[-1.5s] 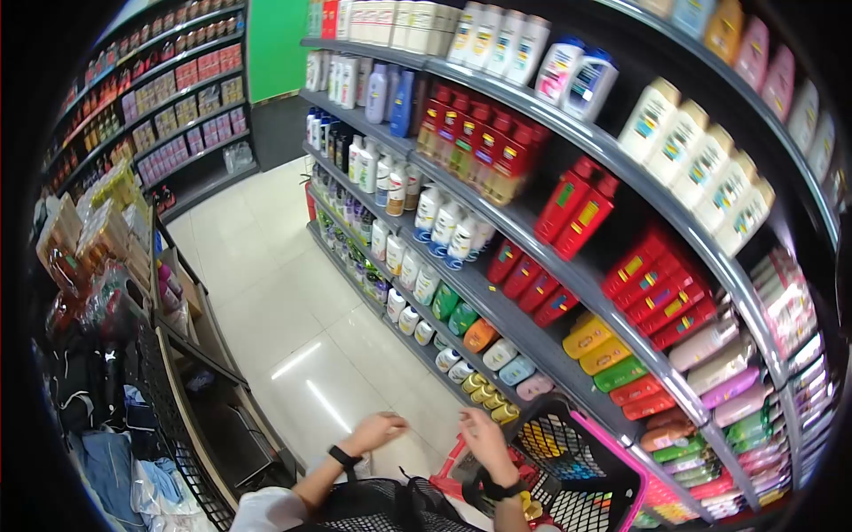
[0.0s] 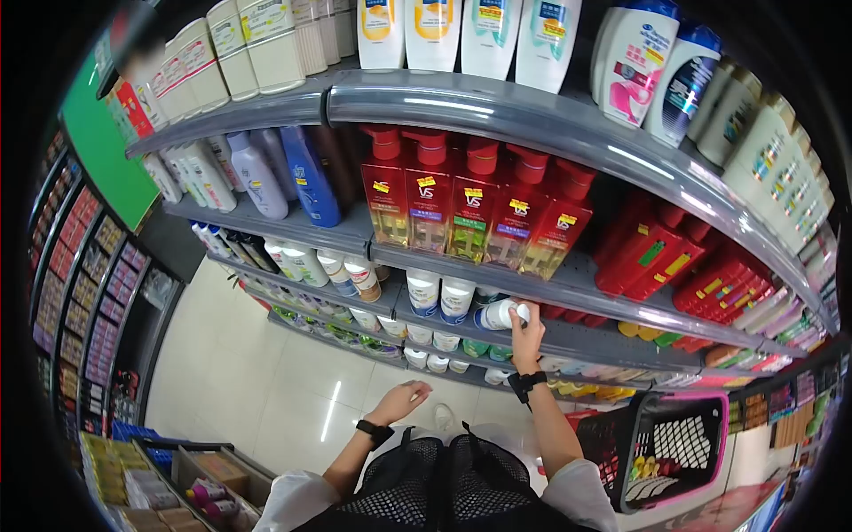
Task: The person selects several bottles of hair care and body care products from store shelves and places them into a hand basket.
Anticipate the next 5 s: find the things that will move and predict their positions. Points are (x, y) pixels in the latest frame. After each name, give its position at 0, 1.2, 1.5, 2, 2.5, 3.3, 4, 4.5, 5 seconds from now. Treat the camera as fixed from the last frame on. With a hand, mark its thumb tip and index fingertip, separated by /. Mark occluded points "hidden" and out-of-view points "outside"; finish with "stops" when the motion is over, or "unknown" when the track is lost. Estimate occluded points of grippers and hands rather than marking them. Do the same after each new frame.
white pump bottle with blue base: (501, 314) (462, 492) (553, 507) (654, 508) (660, 520) (561, 434) (496, 303) (495, 295) (491, 288)
left hand: (427, 391)/(428, 386) (451, 514)/(464, 473) (504, 507)/(508, 468) (626, 529)/(633, 498) outside/(653, 503) (560, 459)/(546, 428) (407, 388)/(408, 384) (492, 341)/(495, 332) (580, 406)/(580, 401)
right hand: (512, 307)/(521, 299) (501, 454)/(509, 457) (559, 455)/(562, 452) (678, 488)/(678, 487) (679, 510)/(687, 501) (563, 448)/(579, 411) (485, 304)/(511, 284) (500, 306)/(530, 283) (683, 415)/(692, 403)

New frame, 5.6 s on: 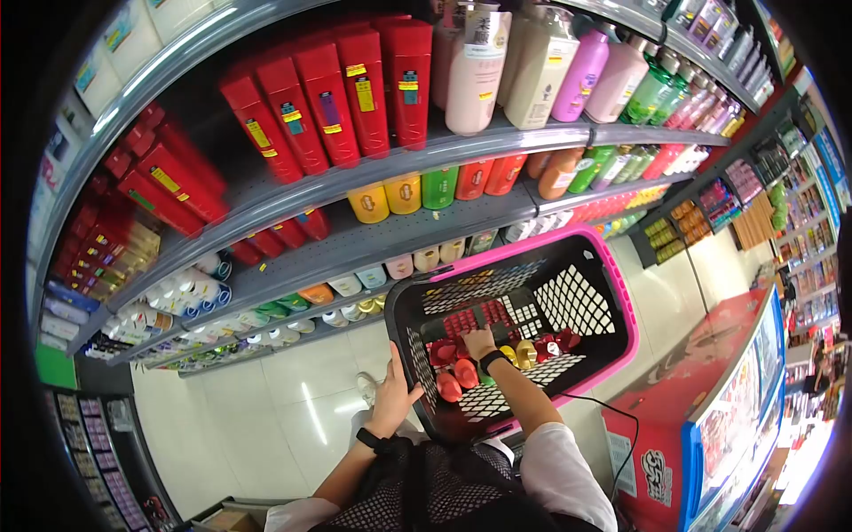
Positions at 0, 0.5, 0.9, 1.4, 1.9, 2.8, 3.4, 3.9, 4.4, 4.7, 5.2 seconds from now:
red pump bottle with yellow label: (462, 344) (478, 332) (433, 366) (302, 383) (261, 356) (230, 335) (216, 275) (231, 276) (232, 279) (236, 276) (240, 264)
left hand: (419, 383)/(387, 340) (416, 384)/(387, 339) (427, 386)/(407, 313) (272, 366)/(333, 353) (248, 340)/(269, 324) (248, 343)/(224, 320) (232, 283)/(208, 269) (242, 281)/(214, 260) (240, 278)/(214, 263) (243, 278)/(220, 260) (246, 269)/(231, 255)
right hand: (465, 340)/(463, 329) (479, 333)/(490, 321) (447, 345)/(480, 323) (279, 385)/(289, 298) (223, 360)/(247, 307) (227, 360)/(227, 330) (346, 370)/(347, 363) (344, 365)/(346, 358) (341, 361)/(343, 354) (343, 360)/(345, 355) (377, 366)/(380, 356)

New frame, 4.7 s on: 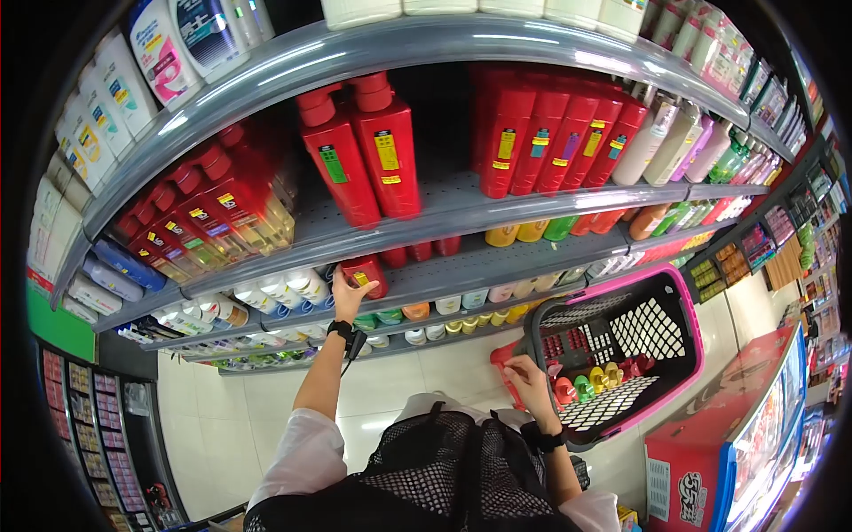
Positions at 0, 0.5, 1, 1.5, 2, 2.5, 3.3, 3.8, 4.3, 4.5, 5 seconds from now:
red pump bottle with purple label: (576, 375) (576, 375) (576, 375) (576, 375) (586, 374) (668, 404) (504, 355) (413, 285) (391, 275) stops
left hand: (376, 279)/(345, 257) (374, 271)/(356, 254) (422, 375)/(415, 358) (422, 467)/(421, 461) (430, 429)/(428, 421) (611, 416)/(623, 348) (501, 376)/(470, 333) (381, 301)/(336, 285) (369, 284)/(339, 265) stops
right hand: (507, 367)/(508, 362) (543, 371)/(544, 362) (566, 359)/(569, 347) (552, 381)/(557, 365) (571, 365)/(583, 351) (672, 393)/(682, 371) (487, 380)/(517, 324) (406, 306)/(422, 258) (384, 281)/(403, 241) (378, 278)/(397, 239) (378, 275)/(391, 237)

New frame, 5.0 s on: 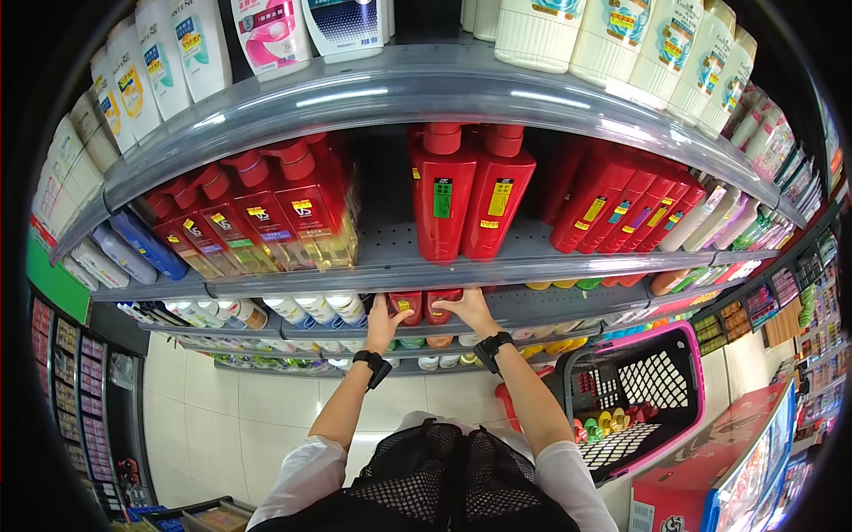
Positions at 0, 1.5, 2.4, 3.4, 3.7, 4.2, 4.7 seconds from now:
red pump bottle with blue label: (647, 411) (647, 411) (642, 412) (663, 384) (690, 397) (650, 452) (562, 408)
left hand: (410, 307)/(387, 284) (490, 372)/(492, 367) (598, 464)/(577, 447) (590, 473)/(566, 459) (639, 458)/(627, 434) (659, 477)/(641, 452) (582, 432)/(552, 409)
right hand: (432, 303)/(449, 266) (609, 394)/(616, 379) (645, 413)/(645, 407) (674, 380)/(676, 372) (714, 396)/(718, 383) (702, 460)/(703, 440) (593, 457)/(611, 396)

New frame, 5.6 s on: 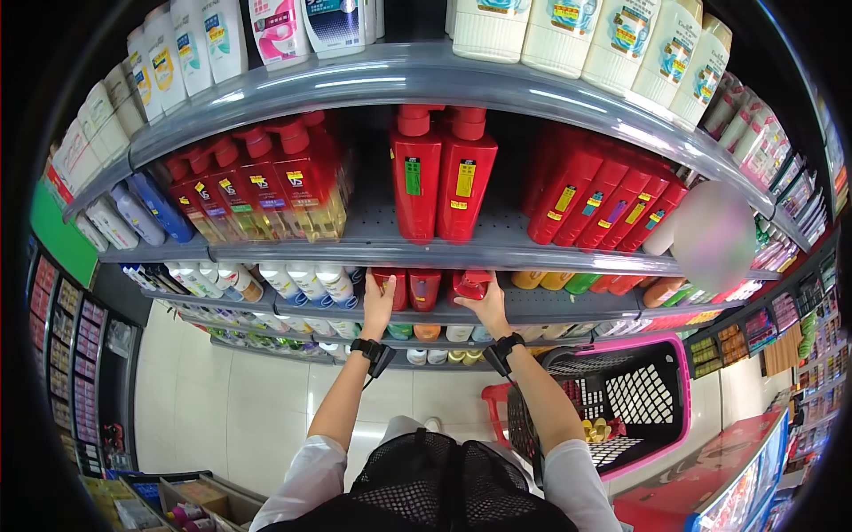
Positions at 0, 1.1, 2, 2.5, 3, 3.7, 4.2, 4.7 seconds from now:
red pump bottle with teal label: (615, 428) (615, 428) (615, 428) (612, 432) (610, 436) (634, 426) (685, 443) (635, 449)
left hand: (392, 273)/(370, 259) (394, 258)/(377, 254) (537, 392)/(533, 385) (565, 464)/(542, 455) (558, 469)/(537, 465) (560, 475)/(535, 470) (650, 470)/(652, 431) (630, 474)/(610, 447)
right hand: (457, 295)/(482, 262) (460, 286)/(480, 259) (648, 396)/(658, 384) (618, 441)/(621, 426) (618, 429)/(618, 416) (641, 415)/(646, 404) (710, 428)/(716, 416) (680, 450)/(677, 407)

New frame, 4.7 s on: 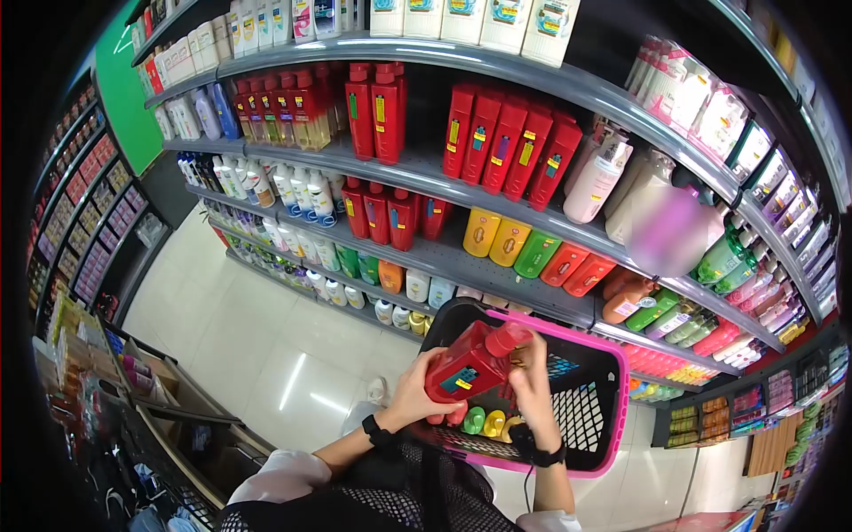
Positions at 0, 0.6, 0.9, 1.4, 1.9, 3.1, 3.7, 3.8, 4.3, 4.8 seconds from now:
red pump bottle with teal label: (470, 364) (421, 292) (427, 248) (434, 224) (435, 224) (425, 217) stops
gold bottle: (511, 428) (511, 428) (511, 428) (511, 428) (511, 428) (511, 428) (511, 421) (512, 420) (547, 393) (531, 398)
left hand: (462, 401)/(443, 347) (405, 304)/(394, 261) (356, 273)/(361, 259) (325, 283)/(328, 277) (342, 283)/(346, 277) (443, 345)/(444, 321) (425, 393)/(411, 360) (423, 394)/(410, 361) (470, 389)/(461, 344) (530, 434)/(529, 378)
right hand: (503, 367)/(524, 325) (396, 291)/(429, 269) (399, 241)/(430, 224) (416, 215)/(445, 199) (418, 208)/(447, 195) (531, 393)/(542, 384) (512, 416)/(521, 403) (515, 414)/(524, 404) (557, 393)/(560, 381) (573, 395)/(583, 366)

